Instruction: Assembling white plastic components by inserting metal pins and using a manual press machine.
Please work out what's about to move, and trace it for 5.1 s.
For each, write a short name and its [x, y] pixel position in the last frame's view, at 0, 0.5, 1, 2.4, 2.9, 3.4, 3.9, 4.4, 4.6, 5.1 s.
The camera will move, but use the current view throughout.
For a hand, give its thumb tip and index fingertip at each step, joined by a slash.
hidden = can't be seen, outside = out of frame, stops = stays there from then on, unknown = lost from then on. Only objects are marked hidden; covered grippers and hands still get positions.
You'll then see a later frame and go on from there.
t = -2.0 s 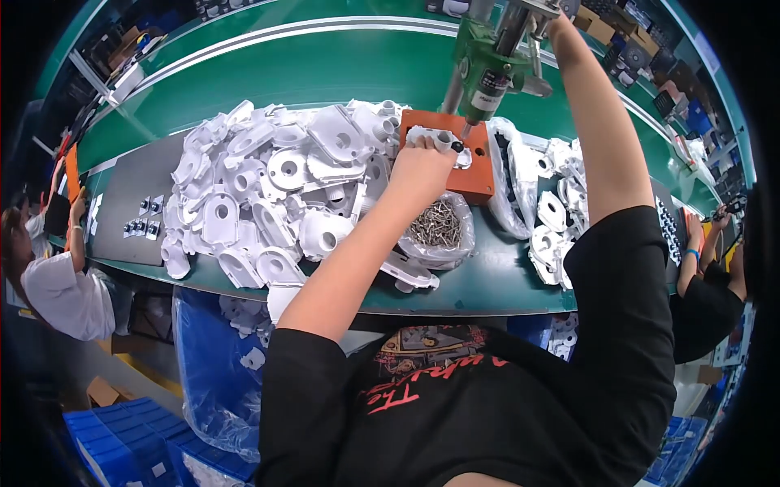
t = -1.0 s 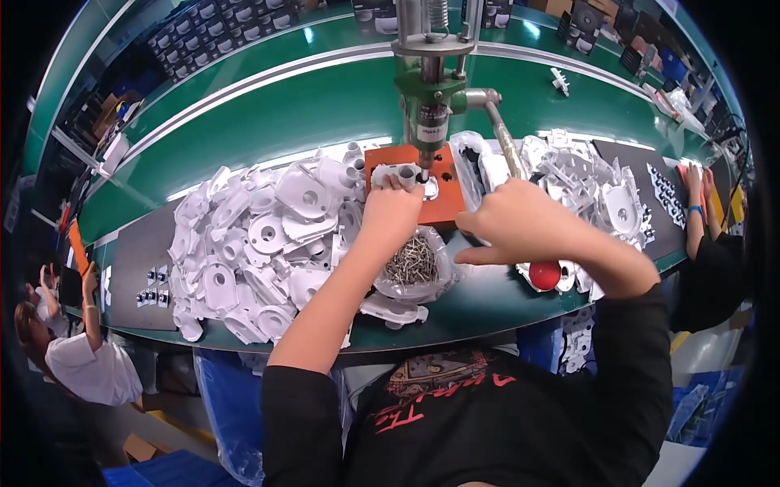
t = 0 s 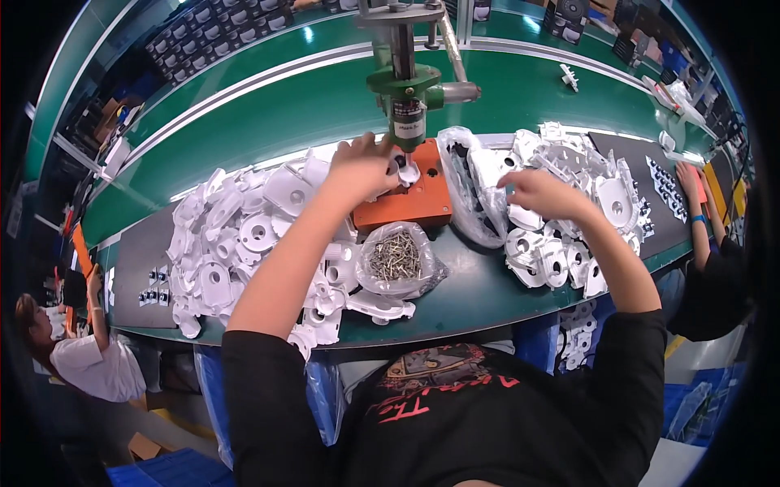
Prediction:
white plastic assembly with black cap: [400, 168] [273, 123] [441, 78] stops
white plastic housing with tube: hidden hidden hidden [379, 253] [391, 197] [398, 174] [391, 175] stops
white plastic cover plate: hidden [525, 220] [500, 198] [402, 263] [405, 197] [411, 180] [411, 183] hidden hidden hidden
small black cap: hidden hidden hidden hidden hidden hidden [429, 173] [420, 173] [417, 173] [408, 173]
left hand: [387, 170]/[380, 143] [301, 146]/[282, 132] [291, 181]/[280, 173] [390, 295]/[368, 256] [380, 230]/[377, 212] [390, 193]/[391, 186] [379, 192]/[393, 185] stops
right hand: [510, 195]/[503, 184] [510, 213]/[517, 211] [508, 197]/[517, 178] [422, 262]/[425, 238] [471, 204]/[473, 196] [476, 211]/[474, 200] [433, 177]/[435, 170] [411, 166]/[416, 162] [411, 168]/[416, 164] [413, 200]/[417, 188]

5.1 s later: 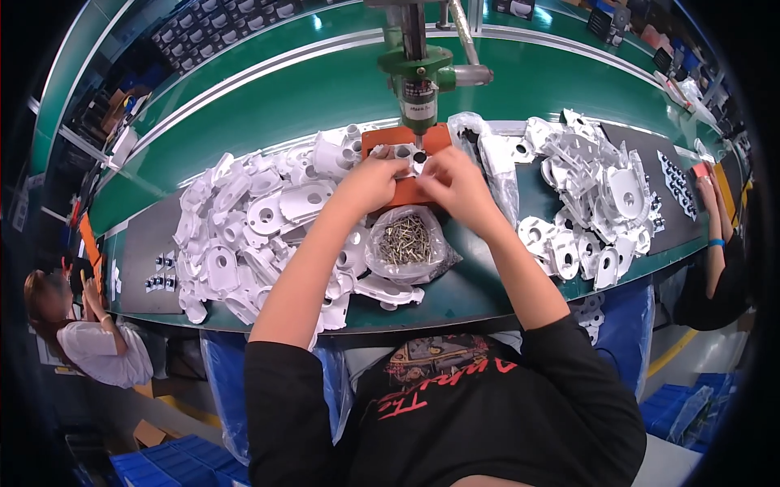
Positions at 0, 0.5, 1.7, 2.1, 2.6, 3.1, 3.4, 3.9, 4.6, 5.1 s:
metal press lever with red knob: [463, 30] [463, 30] [463, 30] [463, 30] [463, 30] [474, 31] [476, 14] [488, 114] [462, 31] [462, 31]
white plastic housing with tube: [400, 157] [405, 159] [403, 158] [402, 157] [400, 157] [395, 158] [392, 160] [395, 158] [407, 158] [336, 94]
left hand: [389, 177]/[406, 173] [391, 175]/[406, 174] [390, 174]/[406, 171] [390, 174]/[405, 169] [391, 175]/[407, 171] [393, 172]/[410, 167] [392, 177]/[407, 171] [391, 177]/[407, 171] [395, 166]/[386, 143] [337, 108]/[321, 98]
right hand: [425, 184]/[429, 171] [407, 228]/[405, 218] [430, 148]/[432, 147] [430, 151]/[431, 150] [426, 162]/[428, 148] outside outside [478, 231]/[467, 218] [558, 254]/[552, 210] [554, 260]/[561, 220]

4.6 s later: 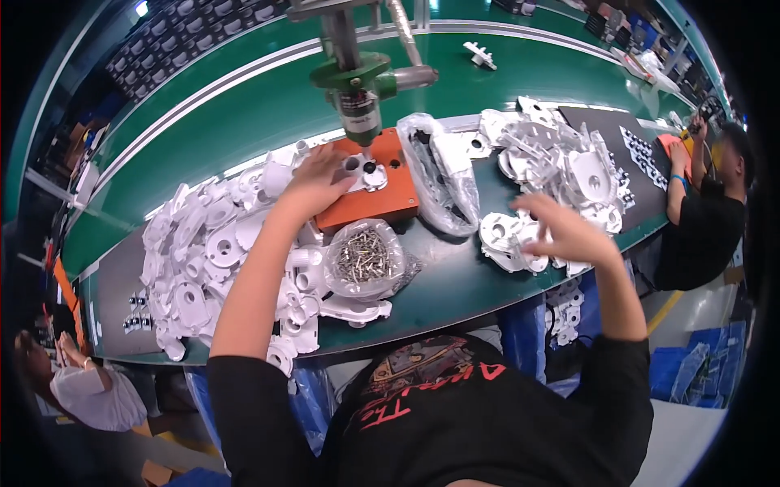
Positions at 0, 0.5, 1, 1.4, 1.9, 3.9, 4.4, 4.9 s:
white plastic housing with tube: [357, 172] [278, 114] [399, 110] stops
white plastic housing with tube: hidden [289, 170] [294, 157] [300, 166] [401, 260] [421, 283] [385, 297] [361, 254]
white plastic cover plate: [531, 241] [528, 231] [543, 223] [544, 202] [437, 241] [445, 261] [409, 286] [395, 265]
left hand: [350, 177]/[339, 154] [286, 124]/[270, 116] [306, 189]/[309, 165] [283, 173]/[285, 152] [394, 269]/[389, 235] [182, 419]/[132, 366] [393, 303]/[377, 281] [385, 295]/[347, 260]
right hand: [527, 249]/[516, 204] [524, 253]/[527, 212] [549, 236]/[553, 216] [552, 207]/[550, 200] [446, 234]/[420, 223] [454, 253]/[439, 235] [418, 284]/[433, 246] [410, 283]/[396, 261]

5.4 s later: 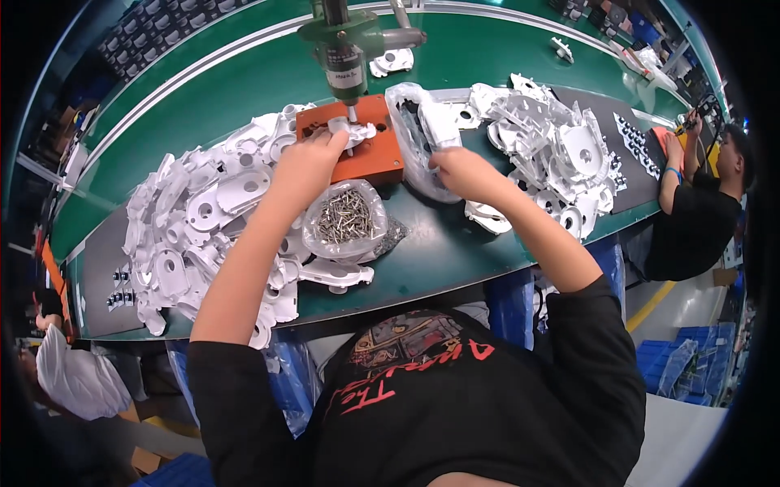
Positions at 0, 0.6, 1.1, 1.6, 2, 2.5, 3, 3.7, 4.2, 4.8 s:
small black cap: hidden hidden hidden [398, 122] [356, 130] stops
right hand: [441, 172]/[432, 164] [446, 167]/[434, 162] [440, 158]/[428, 153] [404, 124]/[403, 122] [363, 134]/[361, 127] [356, 210]/[348, 197] [353, 199]/[347, 194] [393, 121]/[381, 122] [371, 117]/[365, 114] [364, 120]/[367, 118]

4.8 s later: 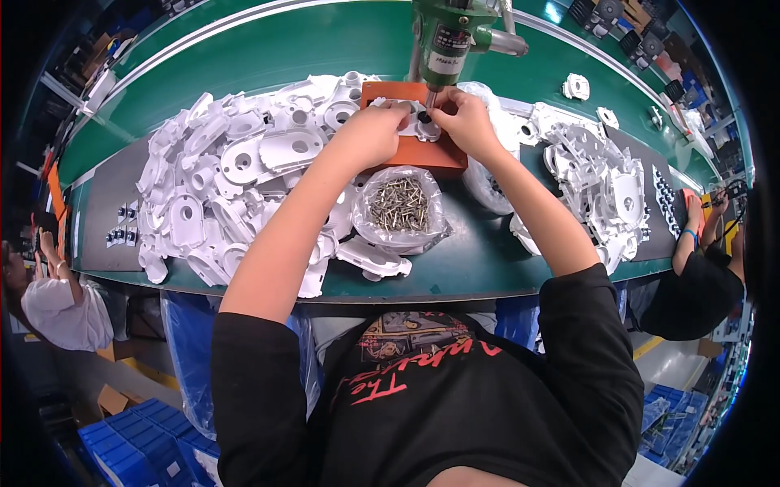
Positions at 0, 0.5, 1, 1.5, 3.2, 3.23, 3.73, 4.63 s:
metal press lever with red knob: [507, 16] [507, 16] [507, 16] [507, 16] [507, 16] [507, 16] outside outside
right hand: [432, 108]/[434, 106] [440, 117]/[430, 112] [442, 123]/[428, 114] [451, 132]/[432, 125] outside outside outside unknown

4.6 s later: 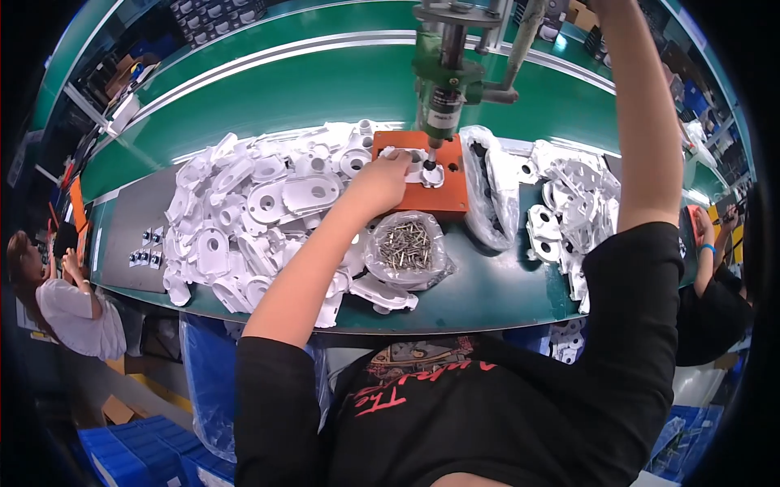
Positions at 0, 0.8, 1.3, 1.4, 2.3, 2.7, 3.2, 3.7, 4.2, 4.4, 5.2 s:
metal press lever with red knob: [525, 37] [520, 171] [536, 153] [558, 139] [498, 67] stops
white plastic housing with tube: [414, 167] [422, 163] [420, 166] [415, 166] [381, 155] [370, 155] [354, 100] [403, 116] stops
white plastic housing with tube: [383, 295] [383, 295] [383, 295] [383, 295] [383, 295] [383, 295] [383, 295] [383, 295] [385, 298] [405, 306] [434, 284]
white plastic cover plate: hidden hidden hidden hidden hidden [544, 224] [544, 224] [544, 224] [536, 225] [546, 224] [479, 272]
small black cap: [429, 164] [429, 164] [429, 164] [429, 164] [389, 138] [373, 138] hidden hidden hidden hidden hidden
left hand: [399, 174]/[402, 167] [396, 176]/[394, 171] [397, 175]/[396, 163] [398, 170]/[394, 154] [391, 154]/[385, 125] [367, 151]/[365, 127] [353, 97]/[320, 82] [365, 304]/[365, 272] [360, 307]/[364, 294] [368, 310]/[371, 298] [430, 296]/[428, 265]

